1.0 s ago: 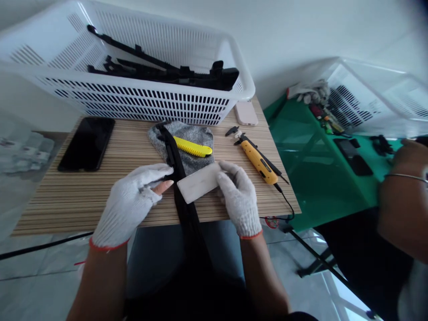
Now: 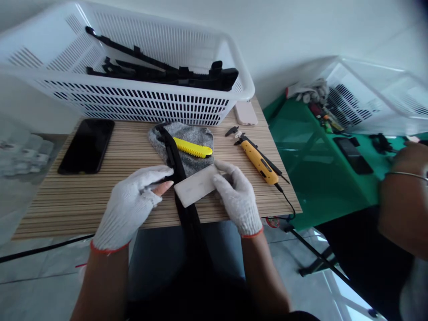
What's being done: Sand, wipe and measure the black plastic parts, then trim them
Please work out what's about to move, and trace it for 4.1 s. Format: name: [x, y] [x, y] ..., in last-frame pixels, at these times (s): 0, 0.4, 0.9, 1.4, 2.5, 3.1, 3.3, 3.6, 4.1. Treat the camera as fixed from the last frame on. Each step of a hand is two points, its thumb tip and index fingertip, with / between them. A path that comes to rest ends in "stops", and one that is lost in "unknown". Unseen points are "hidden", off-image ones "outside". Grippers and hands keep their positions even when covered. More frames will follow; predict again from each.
white and grey sanding block: [197, 185] [184, 204] [196, 209] [184, 198] [195, 191] [195, 191] [198, 195] [204, 191] [200, 186]
left hand: [171, 181]/[172, 172] [170, 181]/[172, 173] [171, 181]/[172, 173] [170, 180]/[172, 173] [110, 143]/[87, 153] [111, 134]/[86, 133] [157, 172]/[162, 156] [175, 180]/[178, 169] [172, 177]/[174, 166]
right hand: [207, 184]/[205, 170] [205, 207]/[198, 190] [214, 198]/[209, 193] [201, 184]/[202, 172] [209, 181]/[205, 171] [210, 181]/[206, 168] [214, 182]/[205, 174] [219, 197]/[213, 169] [211, 180]/[211, 184]

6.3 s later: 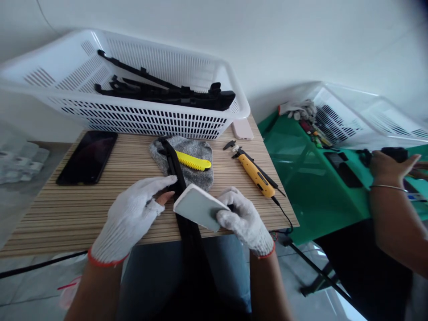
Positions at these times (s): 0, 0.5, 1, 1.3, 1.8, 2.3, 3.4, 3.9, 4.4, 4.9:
white and grey sanding block: [201, 208] [196, 211] [192, 200] [182, 214] [190, 208] [209, 211] [196, 211] [196, 209] [196, 204] [201, 199]
long black plastic part: [187, 220] [187, 222] [187, 221] [188, 223] [188, 226] [185, 219] [193, 208] [193, 208] [193, 208] [190, 201]
left hand: [169, 190]/[174, 180] [170, 190]/[173, 179] [171, 190]/[173, 180] [170, 191]/[174, 181] [169, 190]/[173, 181] [162, 190]/[167, 182] [155, 239]/[158, 225] unknown
right hand: [214, 212]/[219, 213] [206, 194]/[200, 181] [199, 191]/[200, 182] [196, 198]/[197, 184] [204, 196]/[200, 182] [219, 215]/[216, 207] [209, 197]/[204, 186] [208, 197]/[204, 185] [208, 194]/[203, 183] [215, 188]/[208, 178]

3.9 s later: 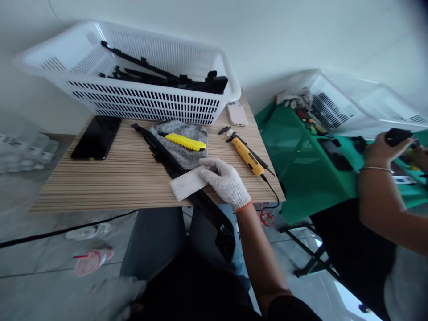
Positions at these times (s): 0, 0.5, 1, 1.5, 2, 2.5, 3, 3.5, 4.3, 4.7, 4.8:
white and grey sanding block: [190, 183] [191, 179] [195, 174] [187, 177] [186, 177] [188, 159] [191, 167] [191, 167] [193, 167] [196, 168] [194, 172]
right hand: [201, 172]/[198, 163] [201, 169]/[197, 161] [207, 163]/[202, 156] [198, 162]/[192, 157] [195, 173]/[192, 159] [199, 160]/[200, 155] [203, 159]/[197, 147] unknown

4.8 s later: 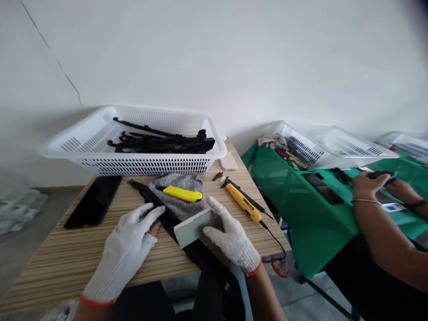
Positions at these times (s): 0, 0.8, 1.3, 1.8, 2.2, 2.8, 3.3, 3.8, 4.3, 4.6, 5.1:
white and grey sanding block: [195, 227] [209, 240] [207, 239] [223, 249] [222, 239] [216, 237] [211, 237] [211, 240] [208, 236] [207, 247] [208, 244]
long black plastic part: [185, 236] [183, 236] [183, 235] [188, 235] [190, 235] [188, 226] [184, 227] [183, 227] stops
left hand: [148, 225]/[159, 209] [154, 223]/[159, 211] [167, 231]/[159, 209] [174, 229]/[161, 207] [174, 230]/[164, 208] [175, 228]/[165, 207] [178, 228]/[166, 206] [175, 231]/[165, 207] [173, 232]/[163, 207] [173, 229]/[164, 206] [175, 229]/[164, 206]
right hand: [205, 227]/[205, 200] [219, 234]/[211, 227] [219, 243]/[213, 229] [225, 247]/[223, 240] [221, 247]/[226, 246] [222, 237]/[219, 229] [217, 243]/[216, 237] [218, 241]/[217, 236] [213, 241]/[216, 238] [216, 240]/[214, 235] [217, 242]/[216, 237]

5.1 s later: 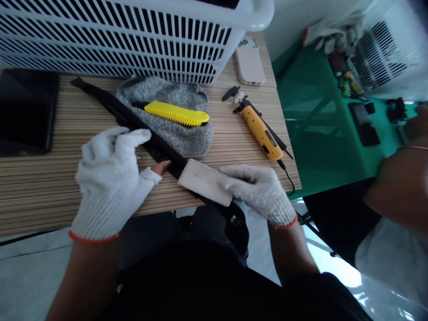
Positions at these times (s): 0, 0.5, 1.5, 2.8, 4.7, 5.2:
white and grey sanding block: [207, 183] [203, 184] [208, 155] [203, 172] [209, 153] [223, 140]
long black plastic part: [172, 158] [169, 156] [170, 154] [167, 154] [176, 151] [182, 160]
left hand: [162, 163]/[140, 134] [156, 165]/[143, 132] [163, 162]/[135, 125] [165, 158]/[135, 125] [142, 159]/[143, 128] [142, 160]/[147, 135]
right hand: [219, 182]/[216, 175] [213, 176]/[216, 179] [213, 152]/[221, 171] [199, 171]/[203, 156] [218, 149]/[202, 135] [214, 144]/[217, 152]

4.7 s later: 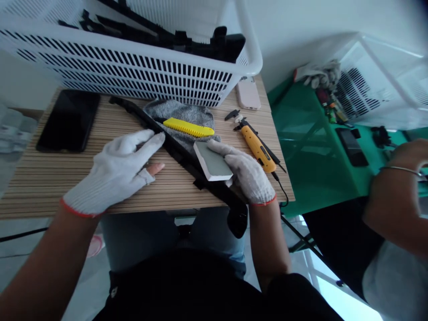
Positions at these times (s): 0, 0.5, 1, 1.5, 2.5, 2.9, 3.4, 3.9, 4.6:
white and grey sanding block: [213, 160] [225, 151] [208, 161] [204, 160] [206, 161] [201, 164] [207, 166] [213, 160] [243, 161]
long black plastic part: [185, 158] [189, 166] [187, 163] [185, 163] [181, 172] [179, 173] [178, 168] [182, 171] [181, 171]
left hand: [156, 162]/[159, 138] [157, 162]/[163, 143] [155, 164]/[158, 141] [151, 160]/[157, 143] [168, 170]/[150, 148] [167, 169]/[153, 149] [166, 167]/[153, 149] [164, 171]/[178, 158] [170, 174]/[174, 154]
right hand: [220, 157]/[208, 146] [217, 153]/[219, 160] [205, 166]/[213, 131] [208, 157]/[210, 138] [218, 154]/[216, 146] [216, 159]/[214, 145] [222, 164]/[215, 141] [231, 172]/[215, 156] [259, 164]/[250, 154]

